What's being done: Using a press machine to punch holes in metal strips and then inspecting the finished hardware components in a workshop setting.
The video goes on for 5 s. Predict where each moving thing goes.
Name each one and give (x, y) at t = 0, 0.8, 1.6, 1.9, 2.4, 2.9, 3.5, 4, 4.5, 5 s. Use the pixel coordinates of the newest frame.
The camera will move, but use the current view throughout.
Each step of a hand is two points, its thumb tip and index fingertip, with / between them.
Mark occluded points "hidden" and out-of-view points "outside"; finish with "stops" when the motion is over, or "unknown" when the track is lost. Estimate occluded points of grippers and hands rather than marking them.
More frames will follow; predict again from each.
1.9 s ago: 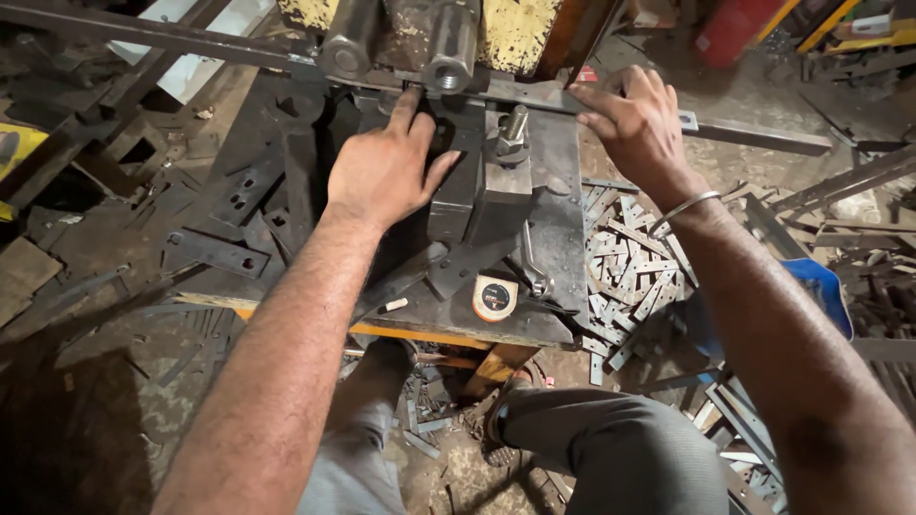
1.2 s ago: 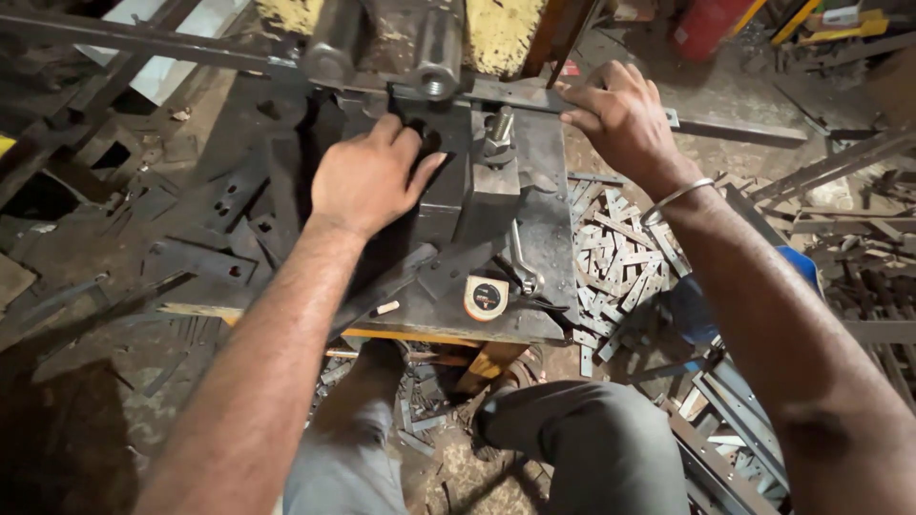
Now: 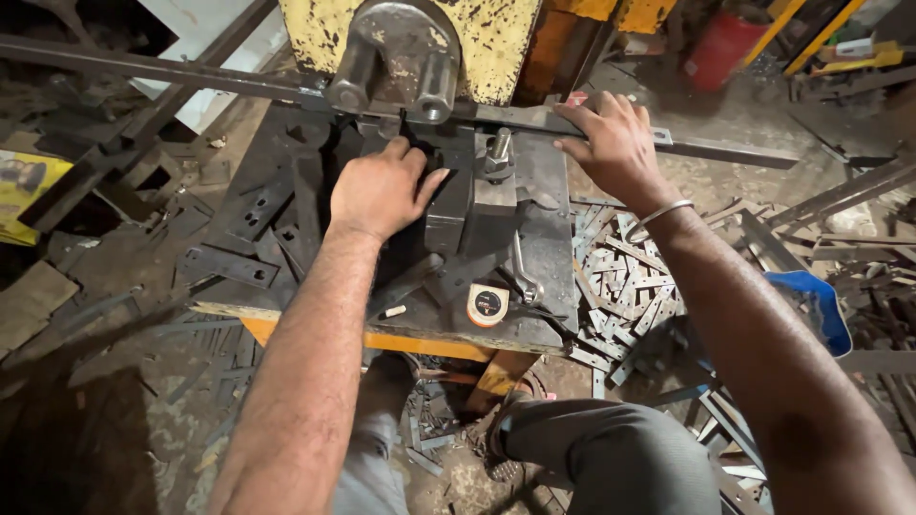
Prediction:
flat steel strip with punched holes: (537, 120) (568, 155) (596, 175) (575, 169) (543, 128) (538, 125) (540, 129) (538, 128) (540, 125) (532, 125)
right hand: (557, 146)/(557, 109) (615, 169)/(592, 159) (637, 219)/(639, 188) (616, 212)/(611, 181) (582, 159)/(584, 130) (566, 147)/(579, 121) (557, 146)/(565, 124) stops

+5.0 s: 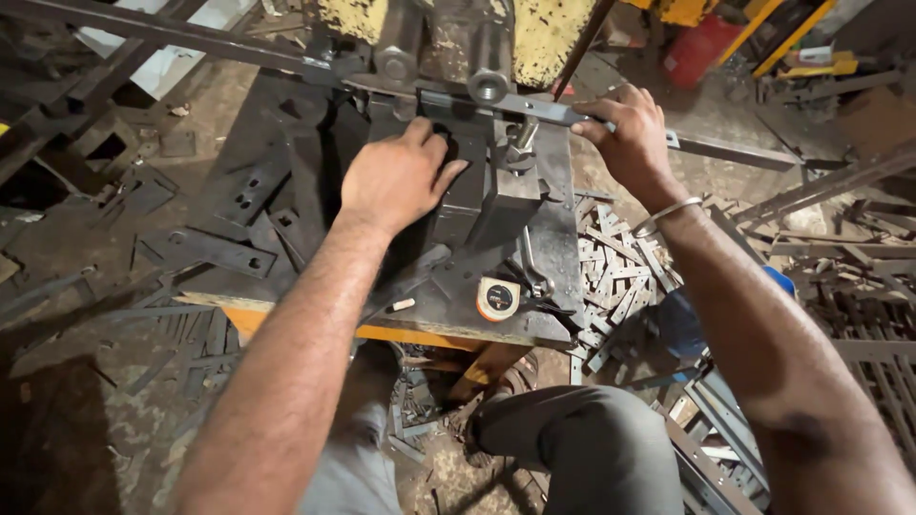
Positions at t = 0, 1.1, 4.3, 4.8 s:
flat steel strip with punched holes: (550, 113) (560, 110) outside (871, 447)
right hand: (574, 133)/(581, 110) (574, 128)/(587, 104) (878, 442)/(852, 429) (842, 487)/(822, 470)

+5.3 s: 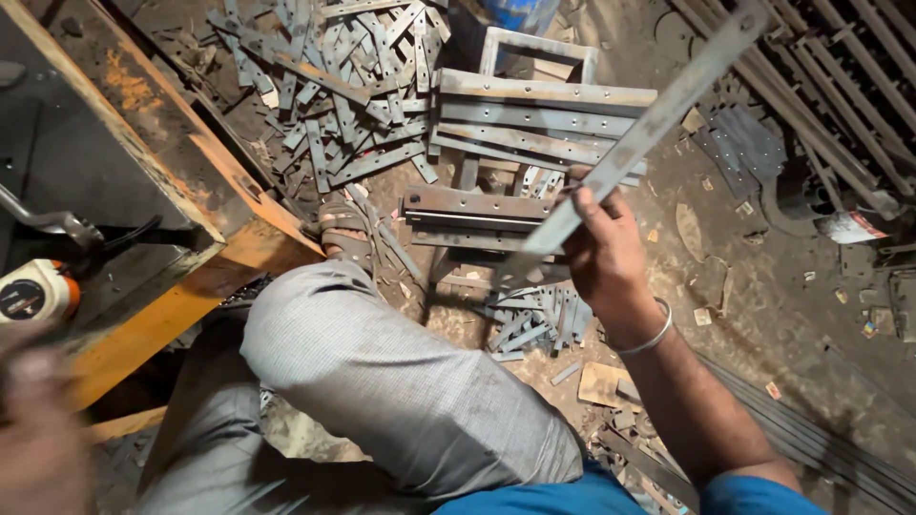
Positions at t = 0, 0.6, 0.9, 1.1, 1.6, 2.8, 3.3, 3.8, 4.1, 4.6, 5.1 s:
flat steel strip with punched holes: (630, 150) (445, 269) (327, 325) (325, 343) (344, 345) (333, 378) (348, 368) (362, 355) (343, 355) (317, 359) (342, 388)
left hand: (94, 359)/(96, 346) (225, 396)/(253, 370) (93, 503)/(147, 456) outside/(140, 474) outside/(142, 480) (57, 514)/(114, 440) (84, 511)/(123, 450) (130, 480)/(163, 451) (101, 495)/(157, 458) (85, 509)/(161, 468) outside/(137, 445)
right hand: (586, 195)/(574, 178) (439, 279)/(421, 252) (346, 326)/(317, 294) (347, 338)/(320, 311) (360, 340)/(336, 322) (346, 376)/(321, 368) (358, 362)/(333, 351) (358, 361)/(336, 353) (351, 362)/(332, 363) (357, 350)/(338, 356) (340, 395)/(303, 362)

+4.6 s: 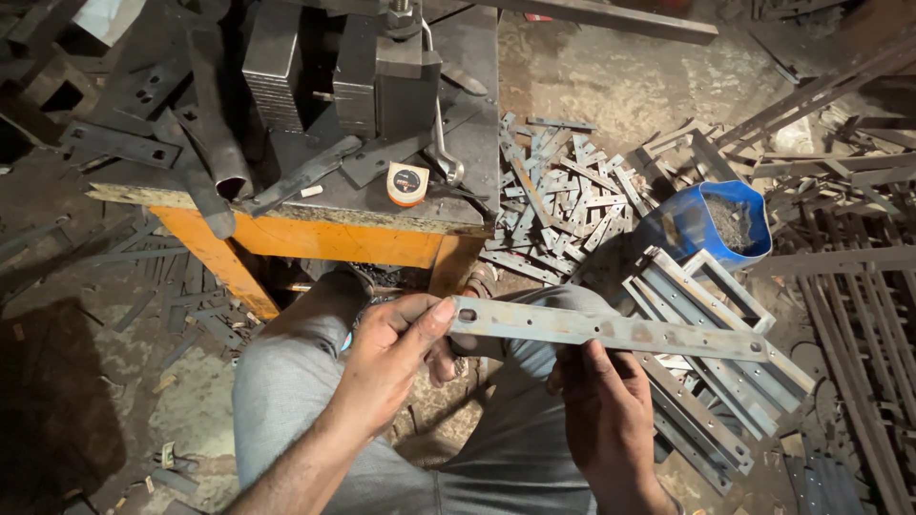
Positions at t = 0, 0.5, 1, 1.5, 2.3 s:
flat steel strip with punched holes: (608, 332) (640, 355) (618, 352) stops
left hand: (443, 308)/(466, 322) (438, 313)/(464, 299) (451, 347)/(460, 278) (457, 347)/(463, 274) (456, 329)/(462, 283)
right hand: (601, 349)/(581, 344) (610, 362)/(585, 329) (602, 353)/(598, 328) (607, 365)/(607, 335) (599, 355)/(592, 328)

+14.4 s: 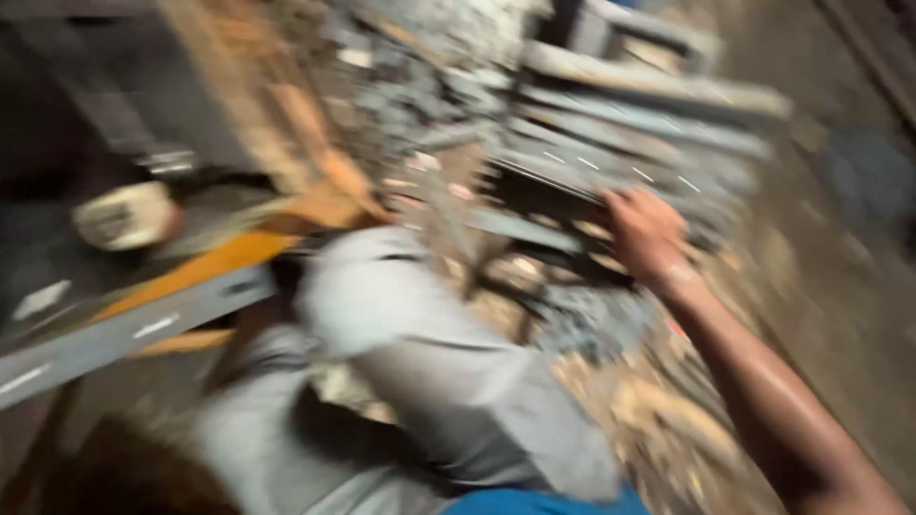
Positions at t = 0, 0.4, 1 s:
flat steel strip with punched holes: hidden outside (27, 454)
bunch of punched steel strips: (594, 186) (591, 219) (568, 213)
right hand: (601, 217)/(597, 190) (595, 229)/(598, 214) (585, 234)/(595, 221)

